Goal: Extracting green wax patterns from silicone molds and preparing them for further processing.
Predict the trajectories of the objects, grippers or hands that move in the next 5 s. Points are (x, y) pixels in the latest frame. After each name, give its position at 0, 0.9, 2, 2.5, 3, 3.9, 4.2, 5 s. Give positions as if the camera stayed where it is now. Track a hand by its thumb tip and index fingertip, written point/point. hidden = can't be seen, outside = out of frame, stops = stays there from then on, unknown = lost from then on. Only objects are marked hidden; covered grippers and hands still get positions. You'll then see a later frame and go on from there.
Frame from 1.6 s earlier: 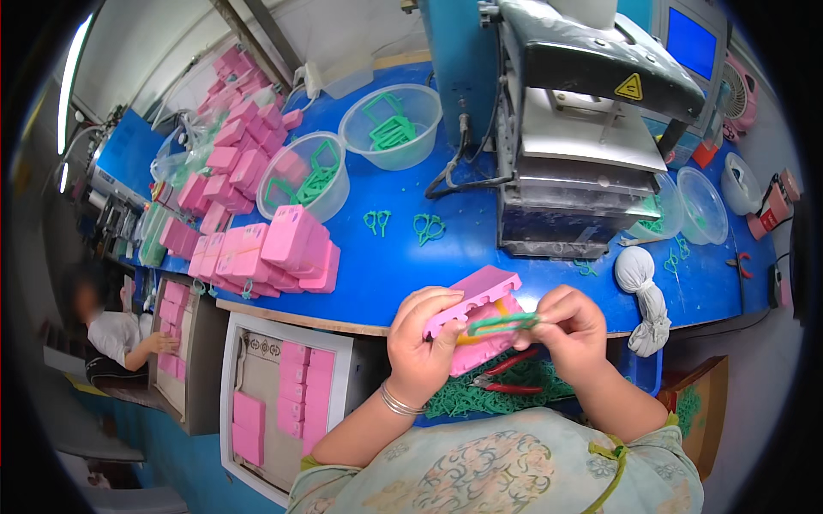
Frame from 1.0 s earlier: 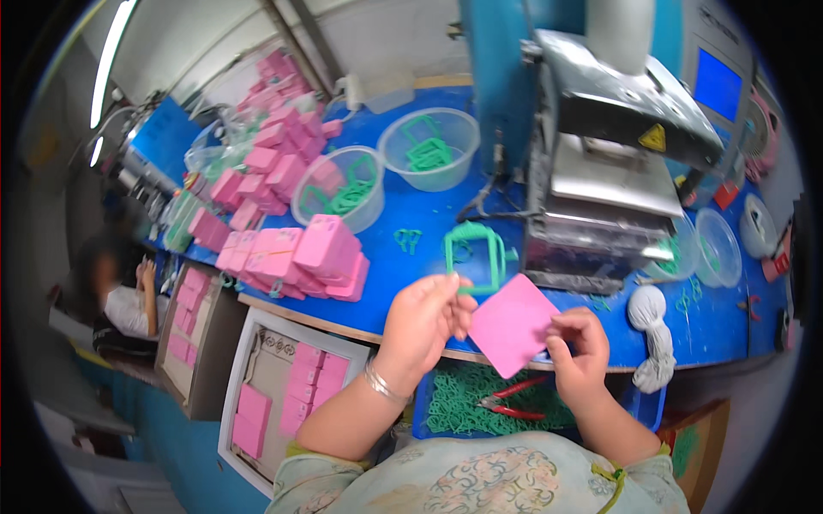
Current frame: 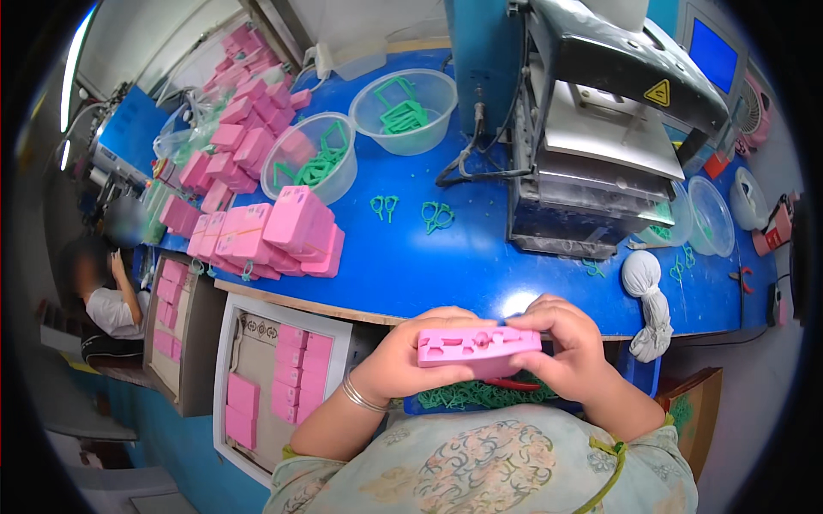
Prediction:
pink silicone mold: (480, 348) (501, 343) (489, 344) (510, 325) (417, 319) (486, 296) (562, 352) (607, 260)
pink silicone mold: hidden hidden hidden hidden (601, 153) (526, 284) (495, 287) (495, 287)
clear plastic plate: (601, 188) (601, 188) (601, 188) (601, 188) (602, 221) (623, 335) (562, 311) (589, 335)
left hand: (473, 382)/(486, 337) (499, 358)/(491, 327) (472, 391)/(478, 337) (499, 381)/(514, 309) (445, 412)/(422, 272) (512, 337)/(468, 263) (548, 385)/(578, 371) (531, 362)/(480, 198)
right hand: (507, 368)/(512, 324) (516, 352)/(527, 317) (520, 368)/(513, 326) (529, 335)/(538, 312) (653, 222)/(609, 238) (648, 383)/(632, 323) (553, 403)/(529, 384) (635, 395)/(600, 327)

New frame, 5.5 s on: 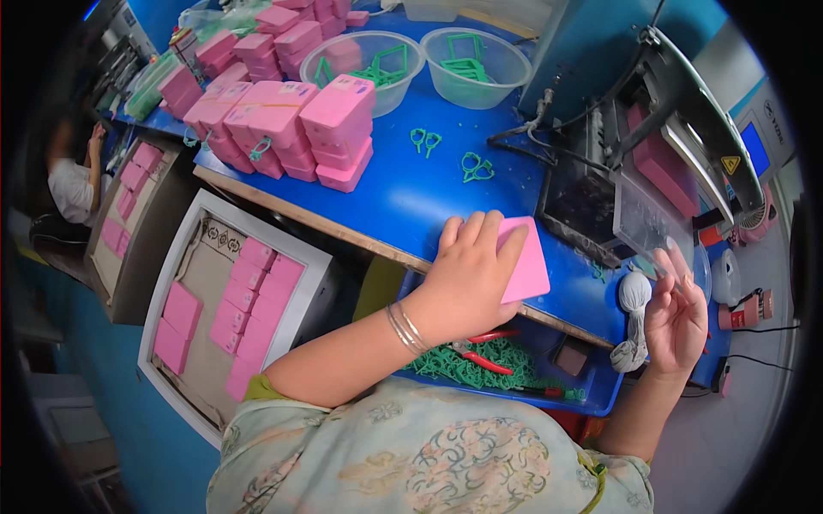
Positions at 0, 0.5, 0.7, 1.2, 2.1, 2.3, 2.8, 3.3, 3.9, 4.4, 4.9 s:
pink silicone mold: (514, 261) (213, 266) (187, 278) (214, 242) stops
pink silicone mold: (183, 310) (183, 310) (183, 310) (180, 312) (181, 279) (313, 302) (513, 315) (516, 292) (511, 273) (514, 274) (505, 266)
green wax frame pattern: hidden hidden hidden hidden hidden hidden hidden (469, 278) (496, 246) (499, 262) (486, 245)
left hand: (510, 300)/(519, 228) (241, 270)/(187, 258) (197, 264)/(177, 283) (216, 270)/(187, 266) (147, 274)/(171, 262) (266, 230)/(317, 232) (511, 403)/(490, 253) (439, 285)/(479, 245) (498, 224)/(492, 220) (510, 236)/(504, 232) (495, 208)/(487, 210)
right hand: (689, 275)/(668, 243) (701, 256)/(682, 246) (699, 253)/(681, 243) (701, 261)/(686, 253) (607, 331)/(570, 296) (471, 401)/(462, 236) (496, 356)/(527, 244) (597, 302)/(541, 235) (520, 287)/(534, 251) (512, 291)/(524, 263) (519, 279)/(533, 258)

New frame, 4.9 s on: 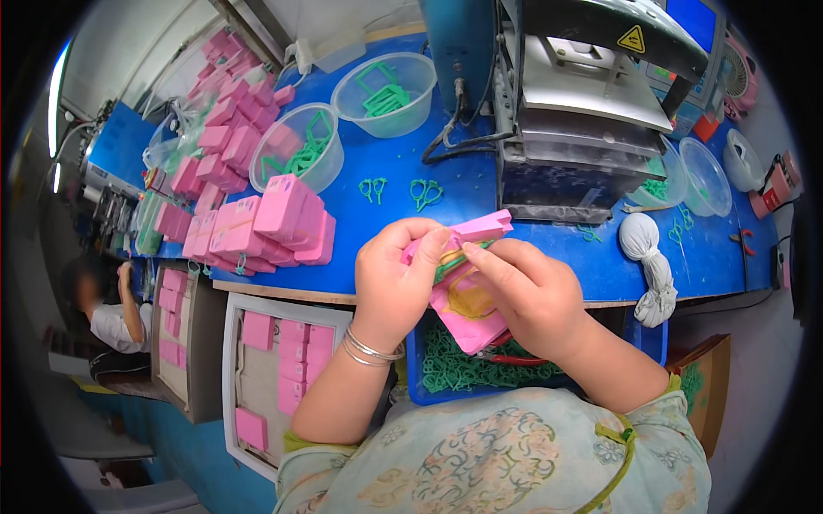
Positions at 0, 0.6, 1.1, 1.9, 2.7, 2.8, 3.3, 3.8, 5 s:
pink silicone mold: (468, 280) (467, 276) (472, 278) (481, 272) (493, 280) (496, 280) (492, 306) (491, 311) (517, 285)
clear plastic plate: (592, 144) (592, 144) (592, 144) (592, 144) (592, 144) (592, 144) (592, 144) (592, 144) (609, 305)
green wax frame pattern: (451, 263) (464, 265) (524, 288) (506, 263) (372, 78) (372, 78) hidden hidden hidden
left hand: (438, 231)/(438, 232) (436, 220)/(435, 224) (433, 235)/(426, 227) (474, 287)/(489, 289) (480, 338)/(505, 284) (481, 331)/(503, 287) (489, 321)/(476, 281) (492, 350)/(479, 282) (526, 350)/(491, 226)
right hand: (488, 286)/(490, 263) (497, 300)/(488, 277) (560, 290)/(564, 285) (544, 280)/(548, 275) (518, 293)/(525, 274) (521, 303)/(528, 271) (512, 310)/(530, 283) (520, 323)/(512, 290) (598, 357)/(557, 314)

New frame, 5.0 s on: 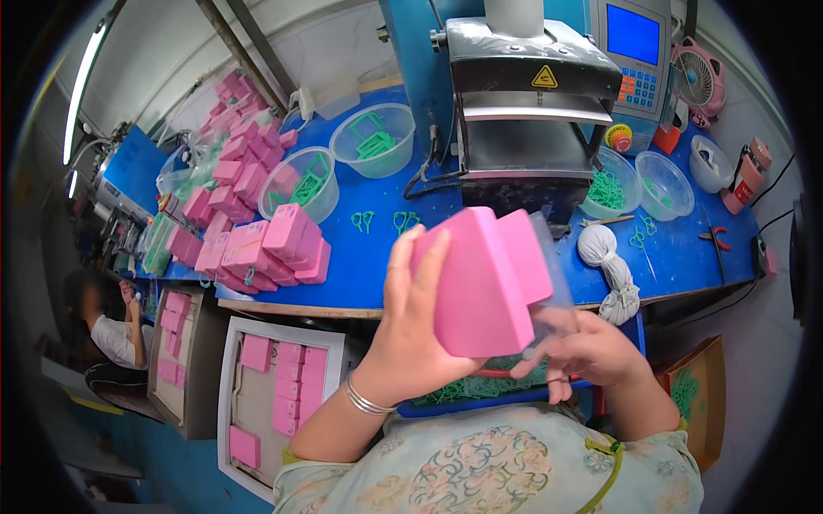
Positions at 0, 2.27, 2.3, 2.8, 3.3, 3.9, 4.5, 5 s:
pink silicone mold: (521, 260) (462, 272) (462, 272) (304, 324) (249, 379) stops
pink silicone mold: (469, 283) (534, 118) (531, 115) hidden hidden hidden hidden hidden
pink silicone mold: (244, 447) (244, 447) (244, 447) (244, 447) (244, 447) (229, 440) (453, 309) (460, 306)
clear plastic plate: (547, 289) (557, 159) (556, 155) hidden hidden hidden (517, 161) (517, 161)
left hand: (489, 346)/(441, 234) (483, 303)/(455, 249) (484, 304)/(456, 250) (351, 339)/(300, 316) (264, 383)/(247, 393) (234, 423)/(239, 436) (463, 383)/(426, 272) (440, 334)/(439, 282)
right hand: (557, 349)/(519, 318) (622, 183)/(590, 183) (627, 177)/(595, 185) (652, 177)/(632, 185) (640, 170)/(621, 181) (603, 175)/(584, 201) (462, 319)/(440, 249) (458, 326)/(459, 242)

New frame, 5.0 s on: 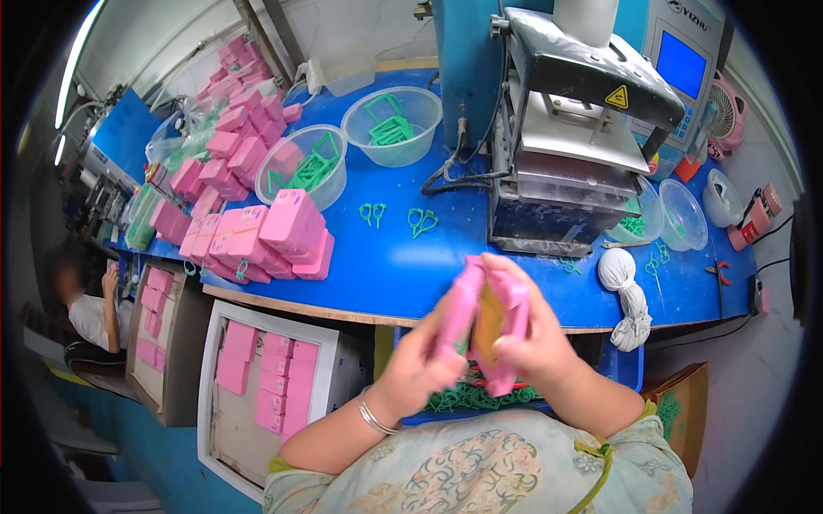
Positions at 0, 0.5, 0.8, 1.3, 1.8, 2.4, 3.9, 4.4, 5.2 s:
pink silicone mold: (484, 324) (457, 295) (461, 310) (456, 300) (461, 299) (464, 302) (487, 356) (484, 339) (480, 329)
green wax frame pattern: hidden (431, 277) (455, 301) (461, 297) (508, 305) (400, 163) (396, 110) (396, 110) hidden
left hand: (462, 355)/(458, 292) (409, 281)/(408, 272) (449, 285)/(450, 281) (425, 256)/(431, 256) (496, 363)/(494, 321) (369, 180)/(388, 181) (458, 361)/(480, 330) (471, 364)/(468, 324) (471, 355)/(487, 296)
right hand: (487, 350)/(488, 254) (472, 316)/(490, 253) (487, 311)/(476, 284) (497, 332)/(486, 306) (533, 347)/(540, 337) (488, 321)/(501, 290) (533, 353)/(518, 333) (497, 361)/(496, 312) (498, 324)/(489, 295)

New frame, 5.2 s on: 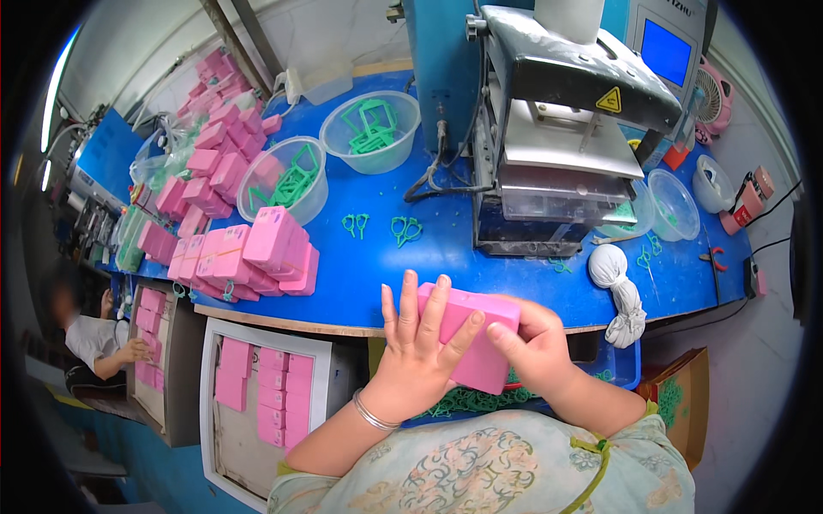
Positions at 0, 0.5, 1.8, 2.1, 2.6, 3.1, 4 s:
pink silicone mold: hidden hidden (519, 301) (471, 304) (407, 284) stops
pink silicone mold: (471, 337) (407, 327) (483, 315) (430, 303) (506, 335) (519, 346) (585, 186)
clear plastic plate: (567, 198) (564, 197) (544, 315) (552, 303) (543, 299) (532, 313) (580, 244)
left hand: (464, 361)/(475, 303) (365, 381)/(448, 287) (491, 365)/(481, 264) (439, 352)/(420, 258) (511, 378)/(534, 323) (515, 376)/(551, 371) (472, 318)/(434, 246)
right hand: (489, 331)/(477, 301) (620, 183)/(573, 199) (538, 377)/(511, 353) (584, 369)/(557, 322) (538, 385)/(515, 342) (525, 392)/(504, 368) (655, 285)/(607, 232)

